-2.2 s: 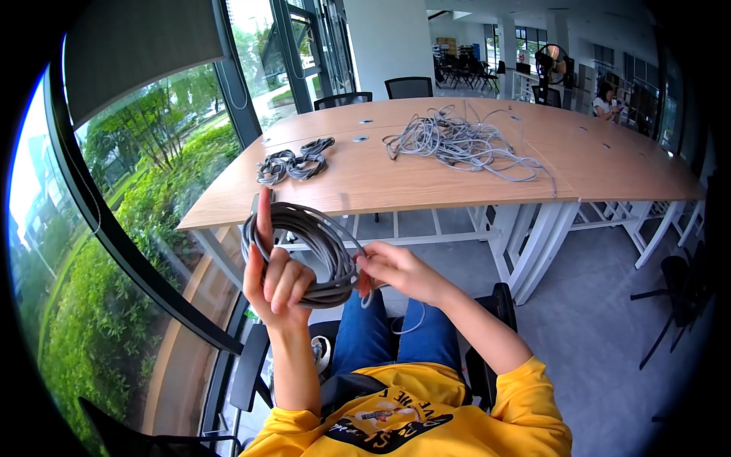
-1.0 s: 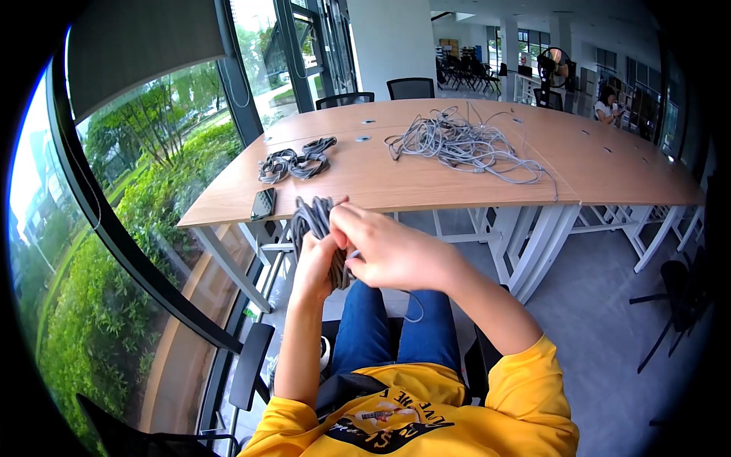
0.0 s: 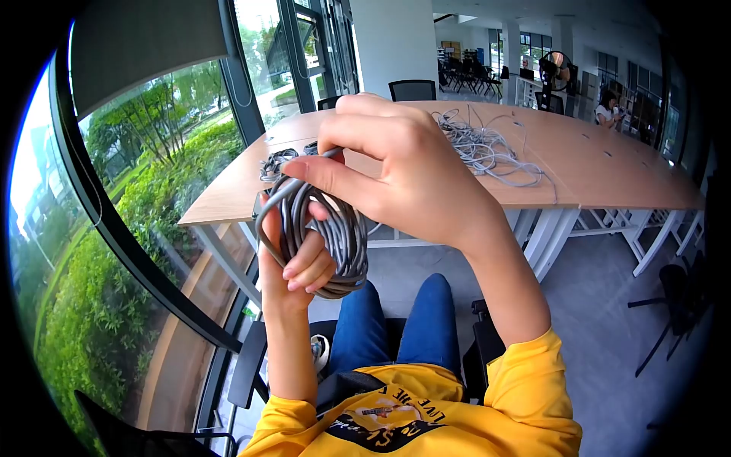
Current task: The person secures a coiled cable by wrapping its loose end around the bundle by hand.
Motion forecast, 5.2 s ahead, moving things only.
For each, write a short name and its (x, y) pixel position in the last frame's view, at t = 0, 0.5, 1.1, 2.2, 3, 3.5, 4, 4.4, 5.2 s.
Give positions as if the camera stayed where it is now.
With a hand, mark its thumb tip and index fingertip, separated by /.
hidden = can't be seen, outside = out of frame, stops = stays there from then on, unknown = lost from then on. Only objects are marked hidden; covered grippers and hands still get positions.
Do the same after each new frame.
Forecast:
coiled gray network cable: (318, 234) (342, 256) (361, 273) (380, 293) (386, 290) (380, 289) (386, 296) (391, 295) (335, 272)
left hand: (259, 201)/(320, 214) (275, 224)/(322, 263) (319, 288)/(330, 297) (352, 311)/(369, 326) (301, 241)/(363, 297) (306, 253)/(341, 321) (329, 258)/(355, 317) (333, 253)/(371, 308) (252, 250)/(320, 213)
right hand: (302, 172)/(338, 160) (369, 208)/(393, 208) (385, 230)/(409, 220) (364, 318)/(364, 223) (371, 271)/(396, 257) (367, 289)/(386, 262) (365, 285)/(404, 261) (371, 272)/(396, 261) (397, 245)/(396, 251)

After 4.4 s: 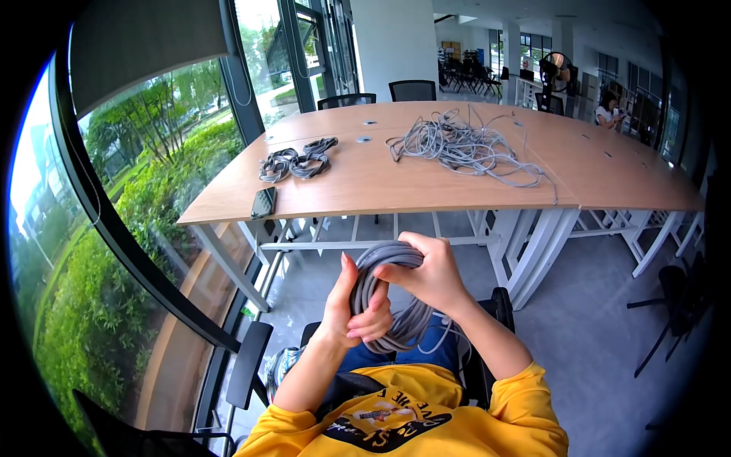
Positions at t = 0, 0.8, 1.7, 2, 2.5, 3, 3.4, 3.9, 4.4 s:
coiled gray network cable: (391, 295) (335, 272) (280, 256) (274, 242) (319, 244) (364, 285) (353, 262) (375, 277) (373, 281)
left hand: (333, 252)/(370, 308) (250, 249)/(320, 212) (203, 255)/(244, 202) (259, 235)/(248, 197) (348, 233)/(335, 209) (375, 255)/(380, 267) (311, 229)/(344, 261) (321, 266)/(332, 288) (338, 292)/(339, 292)
right hand: (371, 272)/(397, 261) (397, 245)/(396, 251) (406, 277)/(387, 255) (394, 286)/(383, 269) (374, 289)/(370, 285) (367, 282)/(364, 263) (404, 275)/(406, 261) (379, 226)/(391, 223) (385, 238)/(383, 220)

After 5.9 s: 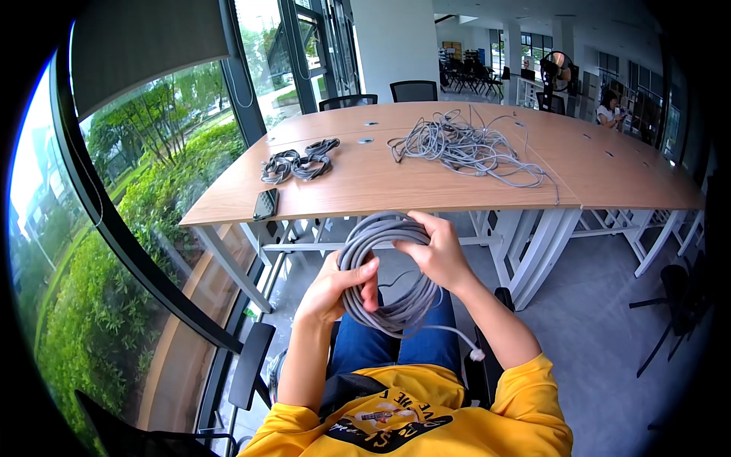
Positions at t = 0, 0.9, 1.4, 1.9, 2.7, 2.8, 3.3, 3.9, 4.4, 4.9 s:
coiled gray network cable: (389, 274) (386, 280) (386, 284) (387, 289) (355, 258) (356, 253) (371, 249) (366, 270) (376, 283) (340, 274)
left hand: (377, 261)/(373, 267) (398, 273)/(387, 277) (391, 278)/(381, 281) (387, 284)/(378, 291) (298, 237)/(312, 261) (306, 238)/(322, 261) (347, 246)/(353, 273) (360, 267)/(349, 280) (361, 277)/(354, 291) (279, 243)/(293, 269)
right hand: (399, 242)/(393, 225) (387, 249)/(387, 232) (391, 256)/(397, 241) (391, 257)/(401, 249) (377, 262)/(374, 235) (377, 255)/(376, 241) (387, 227)/(394, 226) (370, 241)/(377, 188) (379, 259)/(383, 248) (392, 339)/(369, 320)

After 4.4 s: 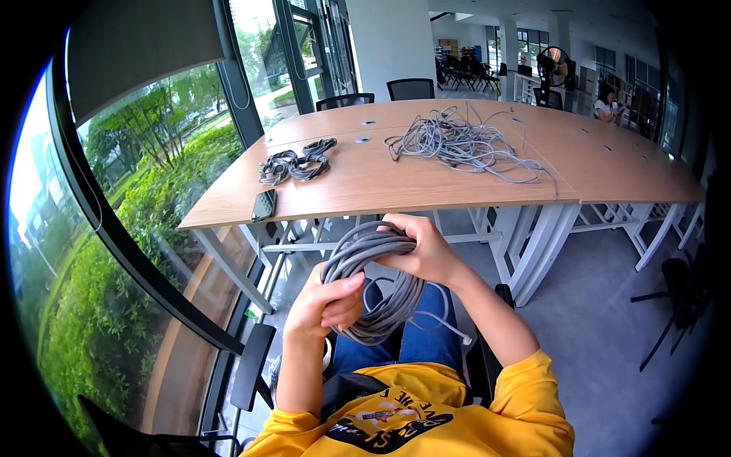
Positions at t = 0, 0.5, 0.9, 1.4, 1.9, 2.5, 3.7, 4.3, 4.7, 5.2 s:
coiled gray network cable: (373, 282) (337, 274) (333, 280) (316, 276) (323, 273) (316, 257) (346, 262) (283, 237) (283, 233) (304, 241)
left hand: (358, 276)/(351, 291) (275, 244)/(290, 269) (266, 247)/(281, 275) (243, 245)/(259, 273) (253, 235)/(266, 268) (260, 233)/(277, 254) (292, 236)/(311, 260) (229, 236)/(252, 242) (269, 216)/(273, 238) (264, 223)/(280, 238)
right hand: (376, 258)/(380, 246) (391, 338)/(368, 319) (377, 309)/(358, 284) (386, 298)/(380, 293) (431, 256)/(428, 251) (447, 218)/(446, 212) (392, 234)/(387, 216) (368, 310)/(363, 282) (375, 310)/(357, 282) (400, 262)/(392, 225)

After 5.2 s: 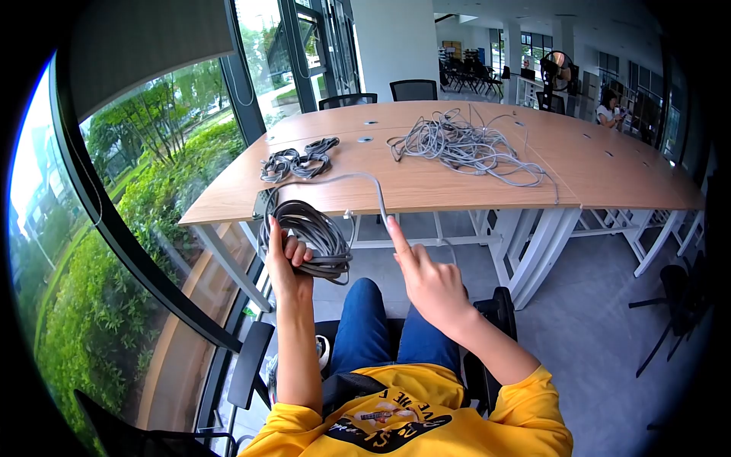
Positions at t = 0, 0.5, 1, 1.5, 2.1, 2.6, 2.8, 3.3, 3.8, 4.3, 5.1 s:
coiled gray network cable: (306, 239) (303, 241) (326, 240) (383, 272) (378, 278) (379, 281) (383, 283) (387, 284) (384, 291) (388, 292) (395, 297)
left hand: (266, 220)/(282, 235) (260, 221)/(280, 233) (322, 216)/(325, 242) (338, 233)/(368, 278) (342, 252)/(352, 279) (355, 268)/(349, 285) (354, 264)/(352, 287) (378, 262)/(372, 289) (359, 258)/(362, 290) (361, 250)/(370, 290) (376, 259)/(382, 298)
right hand: (402, 262)/(395, 225) (394, 310)/(373, 288) (370, 304)/(376, 294) (376, 273)/(409, 241) (449, 239)/(442, 237) (449, 195)/(466, 206) (454, 200)/(470, 211) (390, 265)/(398, 213) (370, 296)/(392, 253) (370, 265)/(398, 261) (386, 259)/(407, 264)

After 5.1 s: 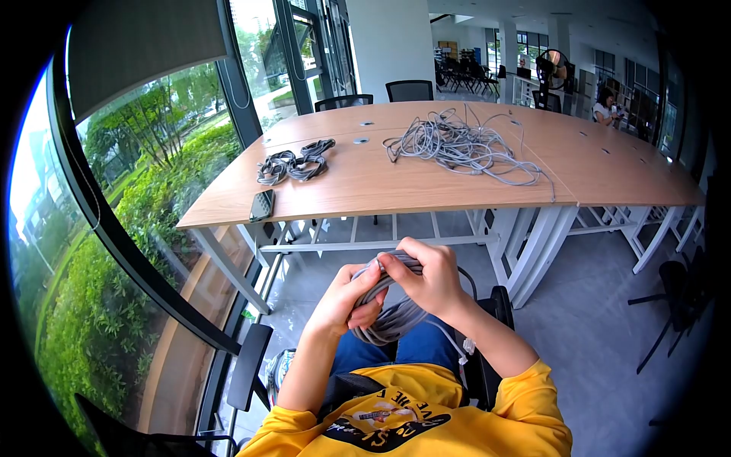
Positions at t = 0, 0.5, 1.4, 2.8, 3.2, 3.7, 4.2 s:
coiled gray network cable: (391, 297) (390, 299) (389, 297) (393, 260) (384, 265) (383, 270) (378, 260)
left hand: (371, 260)/(377, 299) (371, 266)/(378, 301) (373, 267)/(374, 298) (388, 248)/(369, 223) (374, 249)/(360, 226) (374, 250)/(360, 228) (367, 245)/(357, 227)
right hand: (381, 259)/(402, 264) (377, 262)/(406, 269) (376, 268)/(407, 266) (404, 221)/(410, 231) (398, 230)/(407, 254) (398, 232)/(404, 259) (387, 215)/(385, 225)

